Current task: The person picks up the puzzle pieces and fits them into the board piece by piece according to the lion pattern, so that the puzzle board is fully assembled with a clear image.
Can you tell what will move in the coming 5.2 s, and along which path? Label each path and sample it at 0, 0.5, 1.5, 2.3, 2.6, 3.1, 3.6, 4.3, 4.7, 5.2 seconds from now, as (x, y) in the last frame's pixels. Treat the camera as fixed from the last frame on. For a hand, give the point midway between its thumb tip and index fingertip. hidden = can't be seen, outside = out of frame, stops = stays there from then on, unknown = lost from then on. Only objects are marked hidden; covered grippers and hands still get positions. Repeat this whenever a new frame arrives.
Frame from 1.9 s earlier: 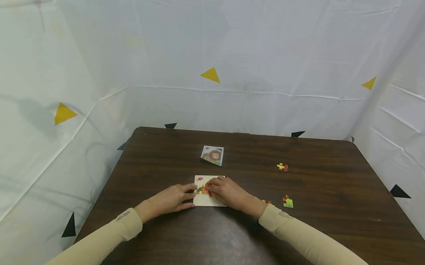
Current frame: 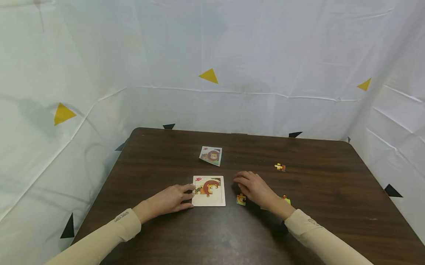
yellow and brown lion-face puzzle piece: (280, 167) (280, 167) (280, 167) (280, 167) (280, 167) (278, 169) (276, 170) (273, 165) (260, 164) (253, 166)
right hand: (237, 182) (243, 184) (258, 183) (275, 169) (279, 166) (276, 168) (275, 169) (272, 164) (260, 164) (254, 168)

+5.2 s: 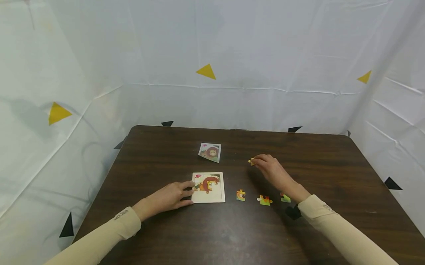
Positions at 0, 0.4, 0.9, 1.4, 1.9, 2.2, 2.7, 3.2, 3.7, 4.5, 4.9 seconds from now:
yellow and brown lion-face puzzle piece: (252, 162) (246, 163) (241, 164) (237, 167) (235, 168) (232, 170) (228, 174) (224, 177) (221, 180) (218, 183) (216, 186)
right hand: (253, 164) (248, 166) (243, 167) (239, 170) (237, 171) (235, 173) (230, 177) (226, 180) (224, 182) (220, 186) (219, 187)

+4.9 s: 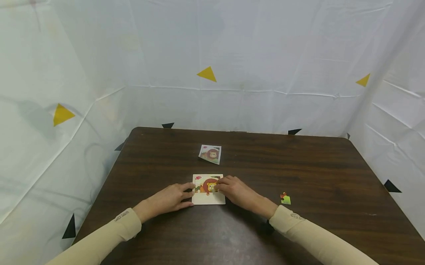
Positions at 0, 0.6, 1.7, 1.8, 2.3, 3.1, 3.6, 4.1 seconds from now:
right hand: (219, 189) (218, 190) (216, 189) (216, 189) (216, 188) (217, 187) (221, 184) (227, 178)

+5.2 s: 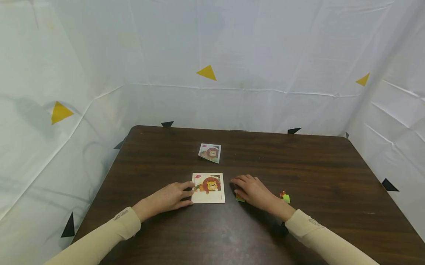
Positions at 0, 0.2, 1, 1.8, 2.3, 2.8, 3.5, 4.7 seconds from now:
orange and green corner puzzle piece: (240, 197) (240, 197) (240, 194) (238, 193) (237, 191) (230, 188) (221, 186) (212, 188)
right hand: (233, 184) (234, 186) (238, 191) (236, 191) (234, 189) (228, 187) (220, 187) (212, 187)

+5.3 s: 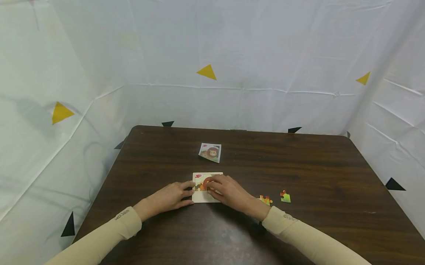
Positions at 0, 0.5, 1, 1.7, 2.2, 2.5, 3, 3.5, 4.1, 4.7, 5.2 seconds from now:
orange and green corner puzzle piece: (209, 188) (207, 189) (205, 191) (204, 191) (202, 192) (202, 192) (201, 193) (199, 193) stops
right hand: (209, 189) (207, 189) (205, 190) (205, 191) (203, 193) (204, 192) (203, 191) (201, 191) (200, 193) stops

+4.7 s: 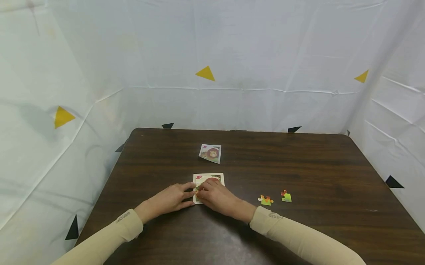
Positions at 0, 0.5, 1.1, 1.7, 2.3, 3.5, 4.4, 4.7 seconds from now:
right hand: (201, 195) (201, 195) (201, 195) (202, 195) (201, 195) (241, 183) (259, 195) (262, 195)

